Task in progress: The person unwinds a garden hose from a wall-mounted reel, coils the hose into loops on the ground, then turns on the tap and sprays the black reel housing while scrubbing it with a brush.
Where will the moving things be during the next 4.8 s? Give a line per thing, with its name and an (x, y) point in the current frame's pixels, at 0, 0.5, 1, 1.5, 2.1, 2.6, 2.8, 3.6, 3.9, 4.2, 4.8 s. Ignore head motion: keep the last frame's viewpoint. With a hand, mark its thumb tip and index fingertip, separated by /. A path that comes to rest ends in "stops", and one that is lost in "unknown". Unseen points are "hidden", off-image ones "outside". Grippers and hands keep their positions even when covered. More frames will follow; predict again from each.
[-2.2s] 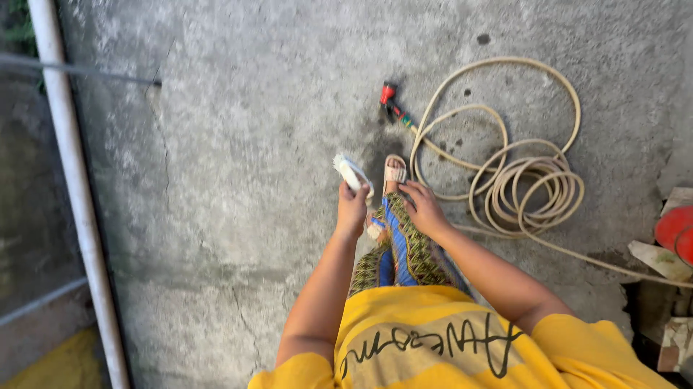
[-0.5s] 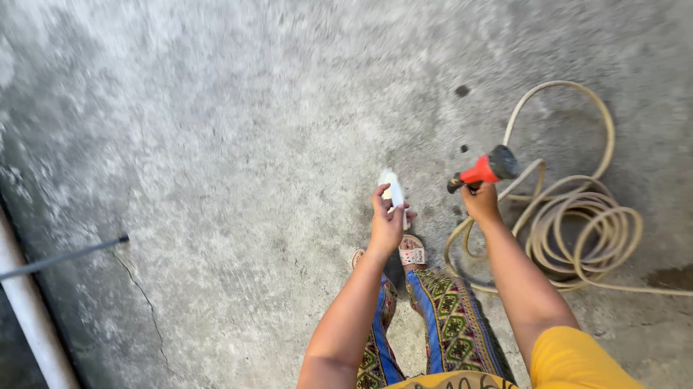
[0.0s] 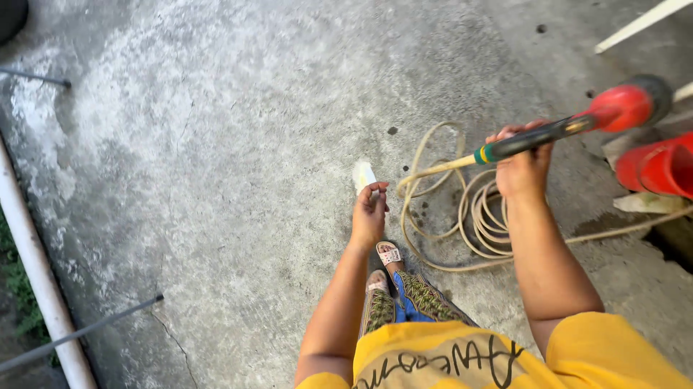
white scrub brush: (365, 180) (504, 176) outside outside outside outside outside outside outside outside outside
garden hose with red spray nozzle: (590, 119) outside outside outside outside outside outside outside outside outside outside
left hand: (384, 197)/(387, 187) (552, 230)/(552, 198) outside outside outside outside outside outside outside outside outside
right hand: (508, 136)/(531, 125) outside outside outside outside outside outside outside outside outside outside

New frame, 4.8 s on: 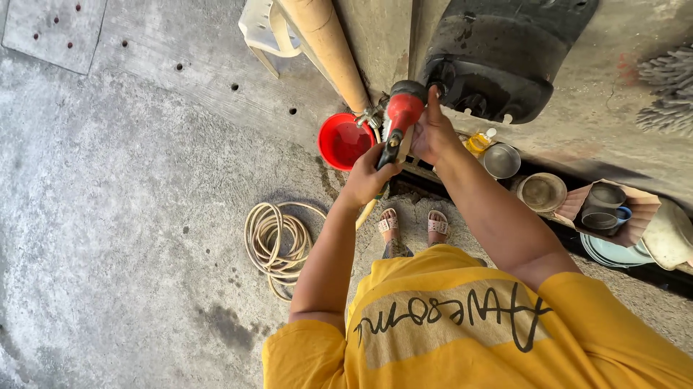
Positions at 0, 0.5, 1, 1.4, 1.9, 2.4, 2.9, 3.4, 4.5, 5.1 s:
white scrub brush: (403, 138) (389, 114) (385, 113) (382, 106) (434, 131) (590, 39) (480, 43) (481, 37) (499, 29) (464, 42)
garden hose with red spray nozzle: (400, 121) (408, 114) (403, 109) (402, 110) (395, 83) (447, 72) (459, 60) (457, 57) (451, 59) (455, 64)
left hand: (397, 168)/(393, 146) (395, 154)/(398, 154) (393, 151)/(399, 146) (392, 151)/(405, 146) (384, 125)/(391, 128) (432, 106)/(429, 121) (444, 100)/(442, 110) (444, 96)/(443, 107) (443, 98)/(439, 110) (443, 103)/(439, 116)
right hand: (438, 88)/(397, 99) (416, 91)/(395, 92) (442, 64)/(400, 85) (449, 75)/(392, 82) (426, 156)/(415, 128) (582, 42)/(594, 20) (482, 55)/(478, 37) (486, 50)/(486, 31) (501, 38)/(497, 37) (486, 40)/(483, 35)

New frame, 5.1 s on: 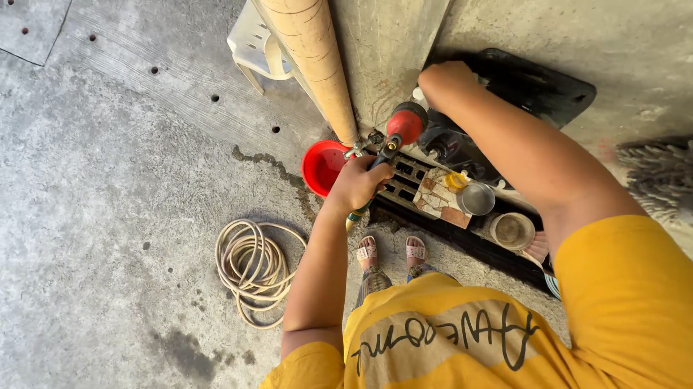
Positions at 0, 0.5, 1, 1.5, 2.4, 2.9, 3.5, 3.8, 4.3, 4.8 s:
white scrub brush: (420, 95) (418, 94) (490, 120) (460, 114) (451, 104) (462, 110) (450, 117) (483, 112) (511, 100) (471, 60)
garden hose with red spray nozzle: (401, 132) (400, 128) (401, 131) (398, 128) (401, 122) (397, 121) (394, 119) (389, 120) (431, 118) (396, 106)
left hand: (387, 170)/(384, 178) (385, 167)/(382, 175) (386, 169)/(380, 178) (381, 165)/(378, 173) (383, 161)/(380, 171) (380, 156)/(378, 167) (379, 153)/(376, 166) (377, 159)/(376, 166) (409, 153)/(400, 162) (381, 149)/(379, 157)
right hand: (440, 96)/(438, 91) (422, 107)/(416, 97) (490, 138)/(486, 120) (462, 128)/(466, 105) (449, 118)/(458, 97) (455, 120)/(467, 102) (445, 129)/(453, 108) (468, 113)/(471, 98) (490, 114)/(484, 103) (465, 75)/(455, 54)

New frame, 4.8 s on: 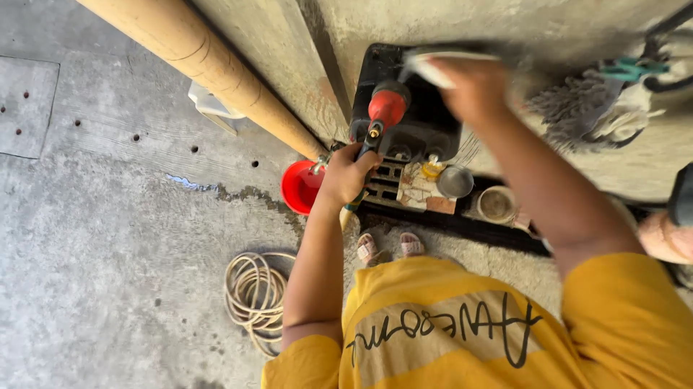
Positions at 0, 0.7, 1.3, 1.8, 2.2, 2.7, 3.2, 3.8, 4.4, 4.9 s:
white scrub brush: (446, 65) (491, 86) (485, 83) (475, 75) (419, 106) (421, 108) (417, 105) (415, 101) (414, 96) (446, 104)
garden hose with red spray nozzle: (382, 117) (380, 124) (374, 123) (374, 126) (378, 132) (384, 145) (388, 141) (377, 136) (375, 138) (388, 137)
left hand: (375, 158)/(375, 166) (375, 160)/(376, 170) (372, 159)/(373, 167) (370, 164)/(372, 171) (372, 171)/(375, 176) (376, 177)/(378, 190) (376, 175)/(381, 184) (369, 170)/(373, 179) (368, 173)/(371, 182) (378, 172)/(380, 182)
right hand: (444, 79)/(430, 61) (478, 89)/(476, 72) (472, 95)/(463, 77) (462, 85)/(445, 81) (439, 109)/(420, 109) (429, 121)/(419, 105) (422, 118)/(414, 103) (401, 123)/(392, 107) (424, 106)/(427, 94) (452, 115)/(452, 96)

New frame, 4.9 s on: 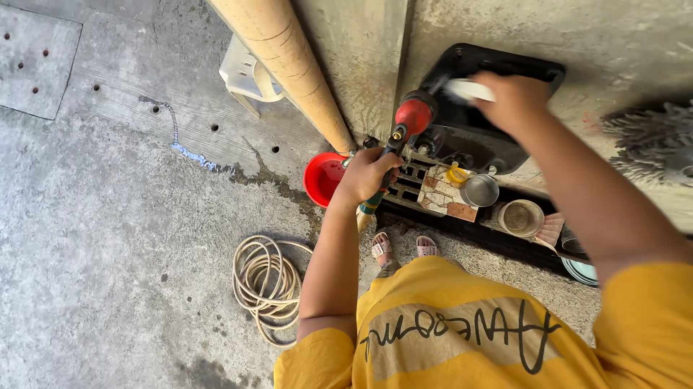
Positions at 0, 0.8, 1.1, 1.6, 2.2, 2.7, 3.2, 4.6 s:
white scrub brush: (468, 91) (511, 75) (476, 74) (466, 66) (475, 70) (489, 107) (490, 113) (458, 90)
garden hose with red spray nozzle: (408, 123) (409, 123) (410, 121) (412, 117) (419, 116) (421, 117) (396, 111) (395, 113)
left hand: (396, 159)/(396, 169) (397, 160)/(396, 171) (397, 156)/(397, 167) (399, 156)/(400, 165) (404, 153)/(404, 162) (407, 156)/(405, 164) (386, 152)/(389, 156) (385, 151)/(389, 157)
right hand: (474, 103)/(474, 83) (503, 94)/(500, 77) (475, 87)/(469, 66) (469, 82)/(462, 57) (469, 85)/(469, 63) (482, 115)/(500, 98) (483, 126)/(498, 103) (441, 134)/(447, 108)

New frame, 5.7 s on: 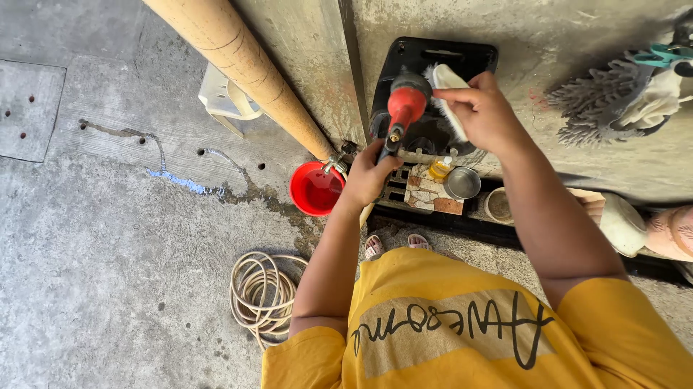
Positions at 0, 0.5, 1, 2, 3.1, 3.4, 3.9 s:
white scrub brush: (449, 95) (397, 131) (360, 119) (356, 119) (350, 117) (353, 117) (355, 121)
garden hose with red spray nozzle: (403, 115) (388, 118) (381, 123) (377, 122) stops
left hand: (396, 159)/(395, 151) (381, 167)/(385, 150) (378, 166)/(387, 161) (376, 164)/(384, 164) (371, 163)/(380, 162) stops
right hand: (447, 104)/(438, 98) (416, 78)/(381, 107) (417, 93)/(371, 112) (413, 99)/(366, 113) (412, 94)/(365, 112) (415, 91)/(356, 103) (406, 90)/(366, 110)

